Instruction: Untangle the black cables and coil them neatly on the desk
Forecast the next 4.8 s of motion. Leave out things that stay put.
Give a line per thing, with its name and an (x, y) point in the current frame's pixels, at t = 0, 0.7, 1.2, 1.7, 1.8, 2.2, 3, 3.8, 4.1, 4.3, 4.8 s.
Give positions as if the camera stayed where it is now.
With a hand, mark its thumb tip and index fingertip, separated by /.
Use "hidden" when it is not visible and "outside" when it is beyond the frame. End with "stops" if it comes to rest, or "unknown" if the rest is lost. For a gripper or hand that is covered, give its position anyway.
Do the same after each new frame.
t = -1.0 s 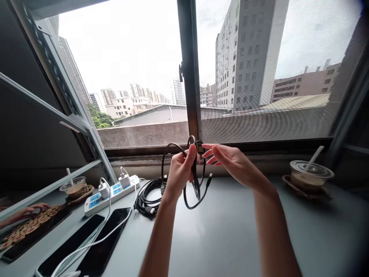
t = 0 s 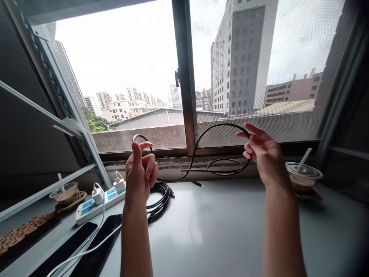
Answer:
black HDMI cable: (205, 158) (138, 174) (135, 187) (176, 158) (180, 154) (187, 148) (183, 157) (190, 177) (187, 167) (186, 162) (184, 181)
left hand: (136, 140)/(154, 147) (146, 152)/(158, 181) (129, 148)/(143, 181) (140, 143)/(151, 158) (137, 144)/(148, 157) (166, 145)/(171, 150) (137, 145)/(152, 156) (158, 142)/(169, 155) (160, 148)/(166, 152) (140, 146)/(149, 153) (116, 144)/(135, 163)
right hand: (245, 135)/(243, 125) (175, 184)/(181, 180) (165, 191)/(175, 198) (203, 143)/(201, 153) (210, 140)/(205, 150) (204, 142)/(201, 148) (190, 154)/(189, 163) (182, 178)/(186, 185) (199, 146)/(194, 151) (211, 145)/(206, 151) (211, 159)/(208, 158)

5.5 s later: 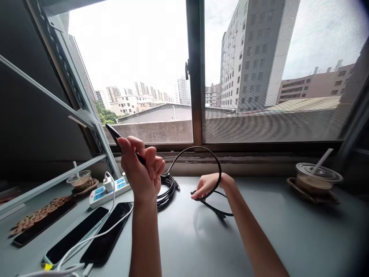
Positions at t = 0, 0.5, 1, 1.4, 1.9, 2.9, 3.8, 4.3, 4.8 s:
black HDMI cable: (190, 169) (183, 163) (190, 162) (189, 174) (177, 170) (186, 187) (197, 185) (202, 187) (194, 187)
left hand: (119, 135)/(143, 156) (146, 134)/(152, 145) (209, 153)/(194, 146) (196, 152)/(191, 144) (146, 142)/(139, 135) (148, 139)/(137, 142) (150, 141)/(141, 146) (178, 147)/(173, 146) (192, 150)/(187, 166)
right hand: (194, 198)/(200, 200) (201, 160)/(203, 167) (197, 157)/(203, 166) (201, 153)/(204, 163) (266, 130)/(261, 140) (251, 138)/(248, 128) unknown

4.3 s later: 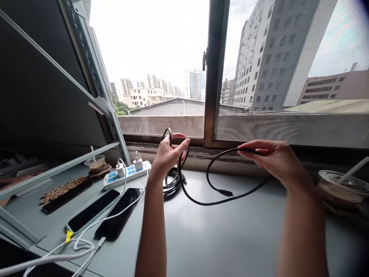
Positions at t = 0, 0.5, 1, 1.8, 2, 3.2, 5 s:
black HDMI cable: (213, 181) (207, 180) (231, 192) (233, 181) (233, 162) (231, 177) (230, 171)
left hand: (192, 138)/(186, 138) (209, 141)/(200, 158) (192, 136)/(193, 147) (220, 164)/(216, 146) (213, 148)/(210, 156) (211, 137)/(196, 156) unknown
right hand: (239, 153)/(239, 150) (208, 160)/(209, 148) (229, 147)/(234, 143) (237, 141)/(235, 136) (242, 140)/(244, 134) (233, 156)/(235, 149) (239, 139)/(234, 131)

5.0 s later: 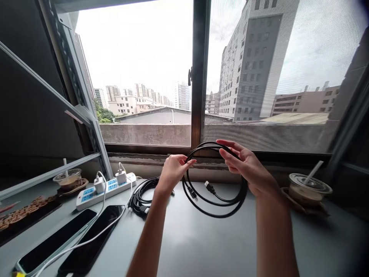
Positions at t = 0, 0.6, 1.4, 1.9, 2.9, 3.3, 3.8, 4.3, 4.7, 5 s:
black HDMI cable: (214, 181) (218, 188) (210, 188) (219, 167) (215, 160) (200, 175) (188, 158) (217, 160) (212, 166) (223, 187)
right hand: (220, 150)/(217, 142) (219, 154)/(213, 143) (222, 148)/(220, 153) (237, 139)/(237, 143) (235, 142)/(235, 139) (191, 175)/(199, 179) (214, 168)/(218, 141) (241, 135)/(240, 133) (218, 153)/(218, 148) (218, 162)/(215, 140)

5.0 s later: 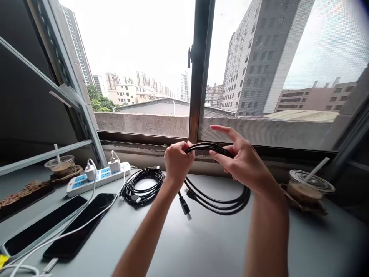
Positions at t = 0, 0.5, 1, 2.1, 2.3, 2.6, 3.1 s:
black HDMI cable: (216, 181) (224, 150) (212, 149) (211, 163) (207, 164) (195, 157) (205, 161)
left hand: (193, 144)/(190, 159) (221, 162)/(226, 174) (194, 136)/(194, 148) (186, 132)/(176, 158) (186, 132)/(175, 155) (181, 132)/(170, 148) (200, 148)/(189, 159)
right hand: (212, 153)/(211, 128) (230, 135)/(239, 109) (227, 135)/(242, 112) (213, 142)/(211, 133) (221, 134)/(209, 124) (202, 145)/(200, 133) (218, 136)/(216, 132)

